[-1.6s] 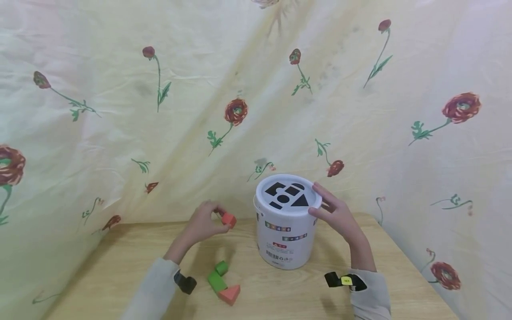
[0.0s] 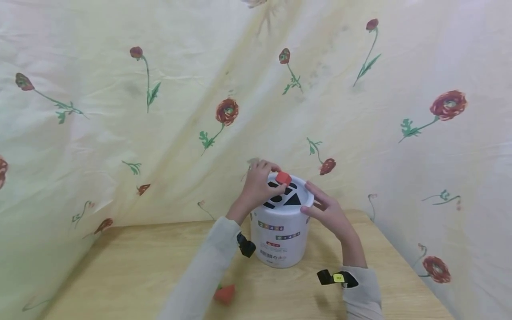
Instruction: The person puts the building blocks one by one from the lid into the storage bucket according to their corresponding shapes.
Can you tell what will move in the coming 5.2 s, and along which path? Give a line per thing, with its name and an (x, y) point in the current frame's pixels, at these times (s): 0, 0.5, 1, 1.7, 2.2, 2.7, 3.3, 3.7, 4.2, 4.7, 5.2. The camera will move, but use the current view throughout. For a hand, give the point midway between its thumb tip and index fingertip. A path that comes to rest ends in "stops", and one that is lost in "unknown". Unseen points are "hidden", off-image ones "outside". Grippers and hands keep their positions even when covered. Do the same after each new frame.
left hand: (291, 178) (292, 181) (292, 184) (293, 185) (294, 184) (295, 185) (292, 182) (286, 184) (253, 192) (231, 234) (225, 261)

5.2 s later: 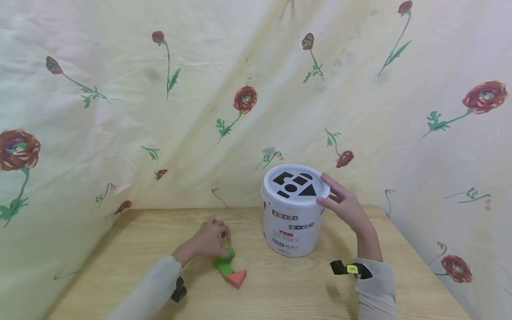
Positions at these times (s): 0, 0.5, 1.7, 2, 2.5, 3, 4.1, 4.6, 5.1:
green cylinder block: (229, 253) (227, 249) (230, 243) (231, 237) (236, 225) (241, 213) (282, 167) (293, 173) (291, 176)
left hand: (238, 248) (236, 251) (240, 245) (241, 240) (245, 227) (250, 214) (290, 168) (301, 175) (300, 177)

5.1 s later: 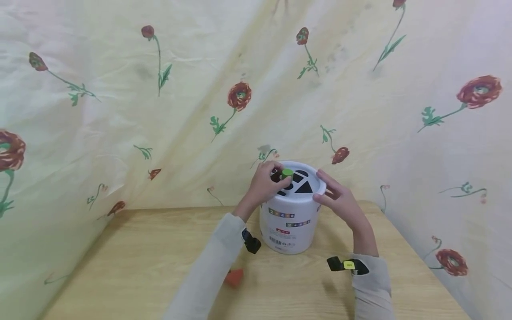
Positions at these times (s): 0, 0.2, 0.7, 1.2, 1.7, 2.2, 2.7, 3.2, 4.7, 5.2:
left hand: (296, 175) (296, 175) (295, 177) (295, 179) (295, 179) (296, 180) (296, 180) (296, 179) (237, 246) (242, 270)

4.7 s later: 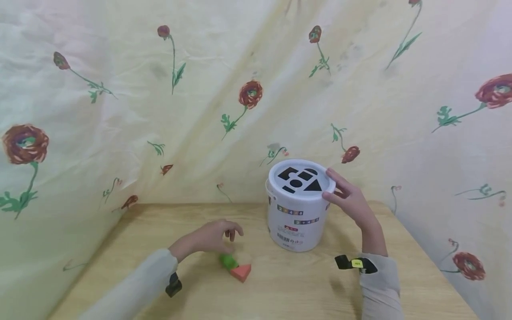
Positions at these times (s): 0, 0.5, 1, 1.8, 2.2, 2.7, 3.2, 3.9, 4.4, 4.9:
red triangular block: (242, 272) (242, 272) (244, 270) (245, 270) (244, 270) (248, 268) (266, 236) (292, 180) (307, 175) (312, 180)
left hand: (246, 243) (250, 267) (256, 273) (258, 272) (254, 273) (257, 271) (273, 238) (300, 181) (315, 174) (322, 179)

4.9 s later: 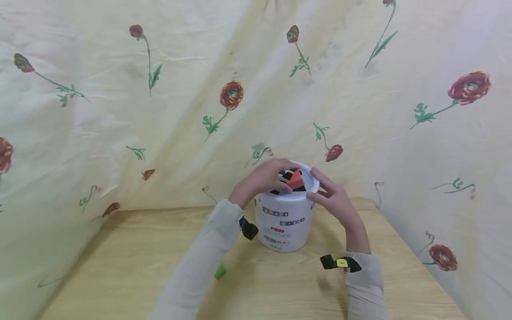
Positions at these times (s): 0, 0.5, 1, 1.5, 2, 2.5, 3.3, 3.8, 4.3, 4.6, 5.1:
green rectangular block: (220, 270) (220, 270) (220, 270) (220, 270) (220, 270) (220, 270) (220, 270) (210, 266) (214, 263) (214, 260) (210, 250)
left hand: (305, 178) (308, 181) (309, 183) (307, 182) (279, 175) (241, 205) (217, 257) (221, 261) (222, 260) (221, 258) (225, 245)

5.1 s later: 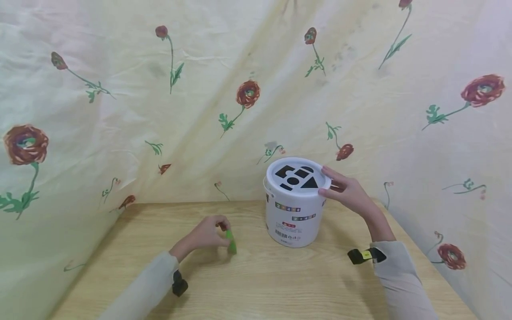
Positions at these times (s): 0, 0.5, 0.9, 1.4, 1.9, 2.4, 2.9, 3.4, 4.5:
green rectangular block: (230, 241) (239, 210) (251, 187) (272, 175) (282, 177) (284, 180) (286, 181) (286, 182) hidden
left hand: (239, 238) (244, 208) (258, 185) (279, 170) (288, 172) (291, 176) (294, 180) stops

